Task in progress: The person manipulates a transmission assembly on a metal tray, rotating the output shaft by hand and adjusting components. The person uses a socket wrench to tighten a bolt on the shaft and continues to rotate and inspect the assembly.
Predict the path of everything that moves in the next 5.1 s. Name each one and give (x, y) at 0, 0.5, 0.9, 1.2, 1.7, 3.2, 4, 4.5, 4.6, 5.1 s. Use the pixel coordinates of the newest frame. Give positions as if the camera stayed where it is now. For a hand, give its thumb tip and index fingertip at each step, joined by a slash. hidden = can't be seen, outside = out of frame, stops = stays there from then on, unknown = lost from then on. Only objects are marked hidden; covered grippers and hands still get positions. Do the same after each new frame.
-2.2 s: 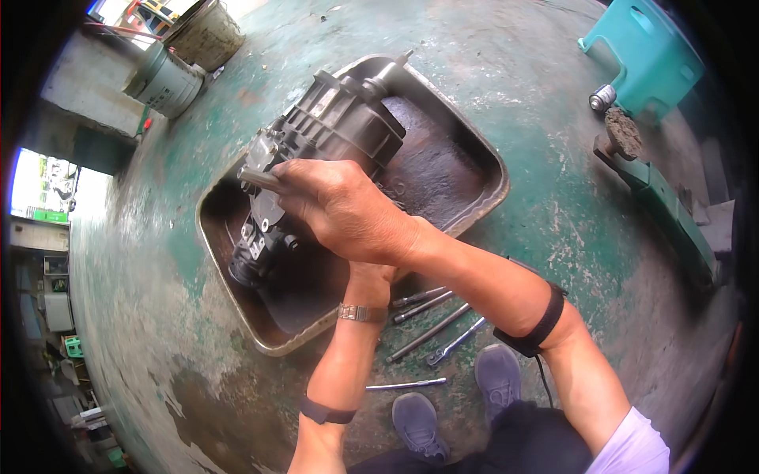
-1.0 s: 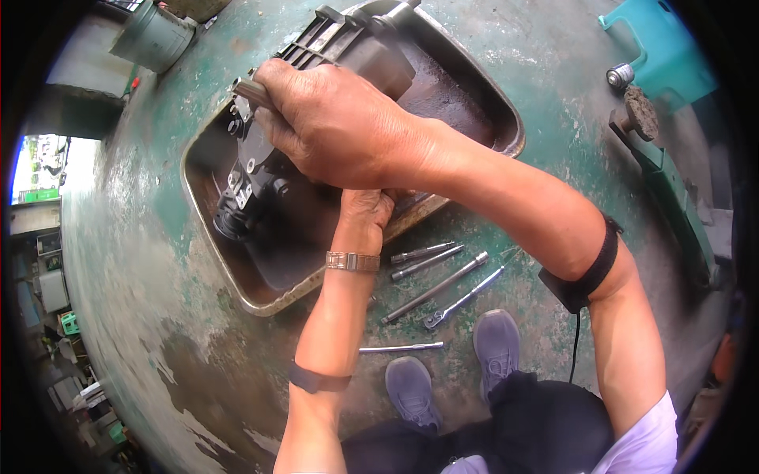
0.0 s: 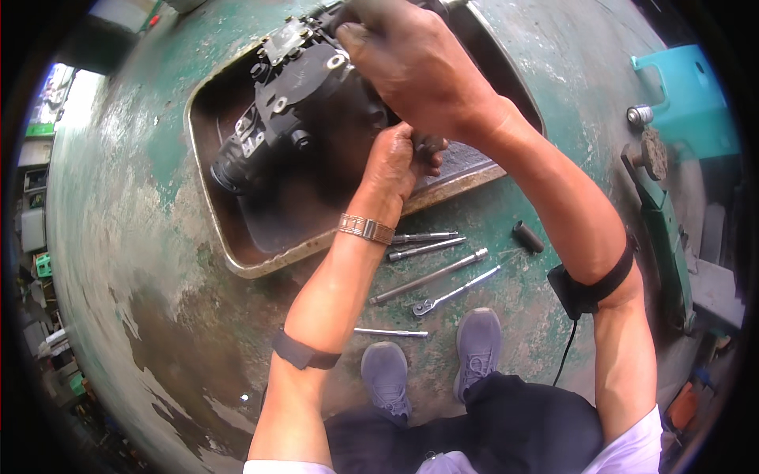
long-handled socket wrench: (385, 83) (423, 83) (423, 104) (426, 121) (563, 163) (531, 291) stops
left hand: (420, 113)/(437, 126) (422, 118)/(446, 124) (420, 109)/(445, 118) (416, 114)/(444, 122) (470, 177)/(473, 196) (257, 318)/(263, 318) (294, 317)/(295, 317) (303, 316)/(303, 315) stops
right hand: (350, 31)/(348, 22) (350, 19)/(350, 15) (358, 14)/(364, 30) (358, 47)/(376, 80) (546, 131)/(515, 157) (498, 296)/(502, 284) (474, 302)/(478, 290) (462, 309)/(466, 294) stops

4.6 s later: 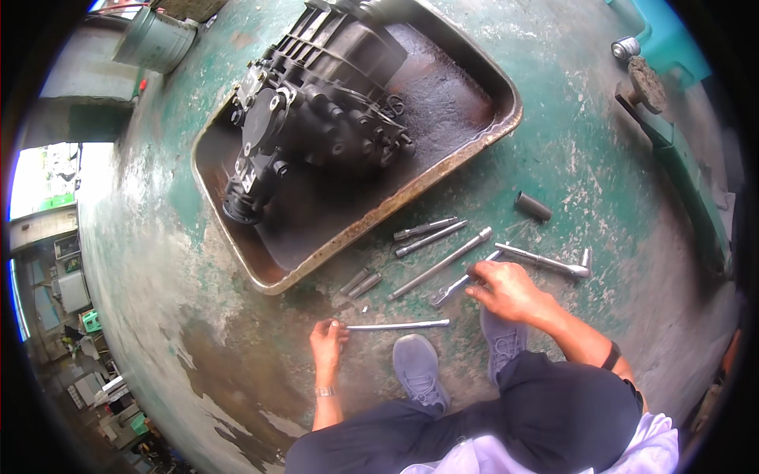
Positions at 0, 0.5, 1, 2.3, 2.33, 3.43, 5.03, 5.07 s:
left hand: (335, 321)/(336, 321) (338, 320)/(339, 320) (340, 320)/(342, 320) (309, 312)/(310, 310) (303, 310)/(304, 308) (267, 93)/(246, 111) (250, 93)/(246, 94) (248, 95)/(244, 95)
right hand: (474, 292)/(477, 275) (475, 291)/(477, 275) (477, 290)/(482, 279) (477, 274)/(481, 261) (481, 267)/(484, 255) (506, 1)/(508, 1) (449, 41)/(443, 27) (450, 45)/(447, 31)

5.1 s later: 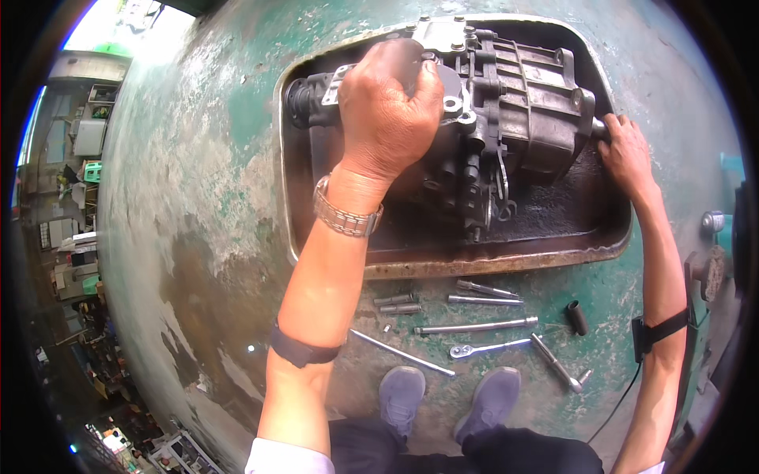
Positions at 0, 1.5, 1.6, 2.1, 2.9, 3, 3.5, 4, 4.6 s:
gray transmission assembly: (463, 118) (457, 118) (459, 118) (462, 112) (453, 115) (453, 115) (455, 117) (447, 121) (441, 119)
oily metal tray: (454, 154) (454, 154) (454, 154) (454, 154) (455, 153) (456, 154) (443, 156) (445, 168) (444, 169)
left hand: (428, 67)/(419, 63) (374, 65)/(373, 61) (374, 65)/(374, 62) (404, 73)/(379, 64) (390, 261)/(400, 273) (390, 261)/(400, 272) (341, 217)/(348, 232) (304, 158)/(312, 165) (362, 222)/(358, 234)
right hand: (605, 139)/(610, 125) (580, 182)/(599, 174) (580, 181)/(599, 170) (592, 150)/(618, 122) (620, 169)/(621, 180) (620, 170)/(620, 181) (598, 222)/(594, 239) (513, 296)/(506, 303) (607, 150)/(617, 152)

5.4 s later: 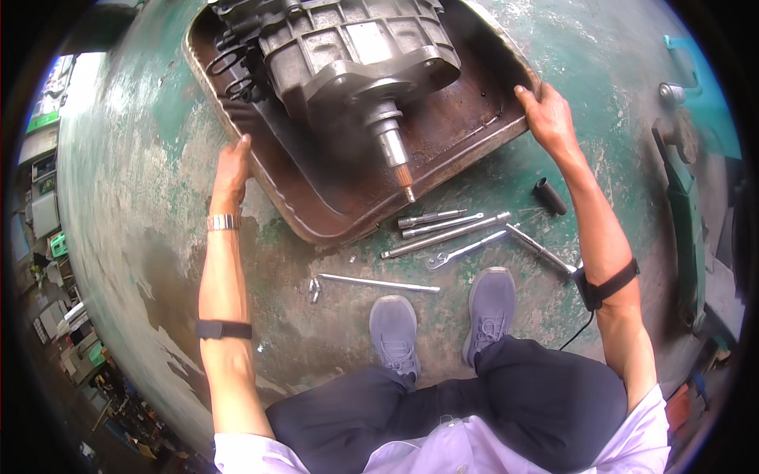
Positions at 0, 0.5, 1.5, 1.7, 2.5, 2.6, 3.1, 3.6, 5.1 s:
gray transmission assembly: (344, 47) (350, 67) (340, 39) stops
oily metal tray: (356, 95) (364, 105) (352, 79) stops
small silver washer: (352, 260) (352, 260) (352, 260) (351, 258) (380, 263) (380, 254) hidden hidden hidden
short silver bolt: hidden hidden hidden hidden (386, 265) (385, 256) (430, 113) (396, 108) hidden
left hand: (248, 134)/(251, 153) (244, 180)/(243, 185) (360, 266)/(348, 253) (359, 261)/(353, 253) (376, 257)/(381, 252) (377, 248)/(381, 246) (383, 143)/(382, 138) (367, 135)/(364, 130) (370, 132)/(369, 134)
right hand: (519, 87)/(536, 96) (507, 105)/(525, 113) (535, 147)/(536, 135) (523, 156)/(523, 145) (396, 272)/(393, 255) (394, 263)/(393, 248) (439, 132)/(448, 120) (402, 121)/(412, 111) (396, 110)/(396, 112)

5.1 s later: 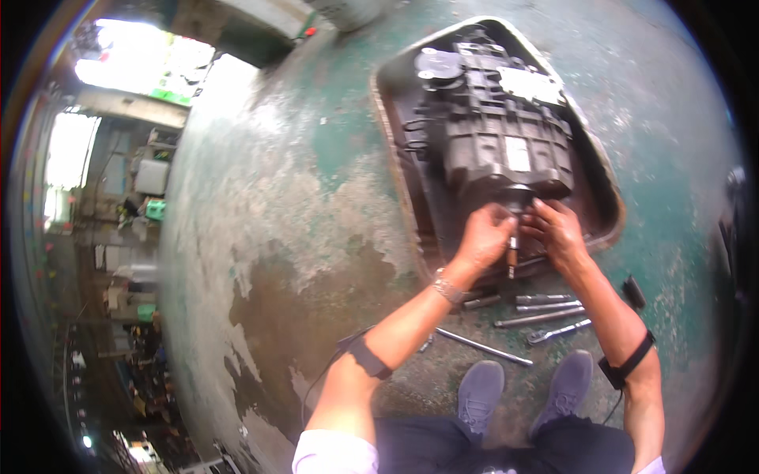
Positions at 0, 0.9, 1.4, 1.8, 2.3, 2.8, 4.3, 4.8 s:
left hand: (514, 218)/(513, 220) (517, 218)/(514, 220) (518, 224)/(519, 217) (523, 212)/(523, 210) (526, 214)/(526, 207) (519, 215)/(519, 210) (408, 299)/(406, 296) (424, 342)/(418, 335)
right hand: (535, 205)/(533, 206) (535, 197)/(537, 204) (537, 203)/(530, 201) (529, 202)/(527, 211) (527, 202)/(524, 206) (523, 200)/(520, 205) (579, 215)/(573, 215) (582, 228)/(577, 226)

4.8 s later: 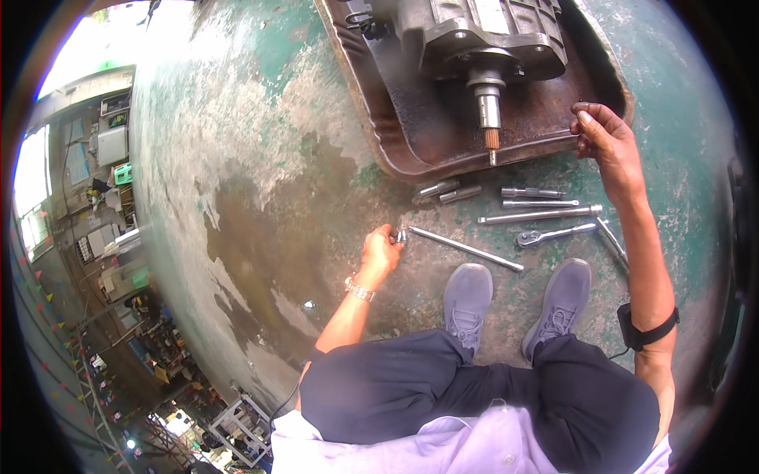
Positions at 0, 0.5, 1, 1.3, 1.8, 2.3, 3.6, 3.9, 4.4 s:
short silver bolt: (397, 236) (391, 238) (459, 94) (475, 64) (478, 66) (479, 73) hidden hidden hidden
left hand: (400, 244)/(393, 237) (393, 245)/(387, 239) (455, 106)/(450, 104) (471, 74)/(462, 77) (464, 68)/(453, 70) (459, 76)/(452, 73) (468, 69)/(449, 78) (461, 66)/(451, 82) (462, 65)/(453, 82)
right hand: (583, 114)/(575, 112) (582, 121)/(574, 118) (583, 124)/(575, 121) (584, 129)/(576, 125) (581, 132)/(574, 128) (574, 131)/(564, 131) stops

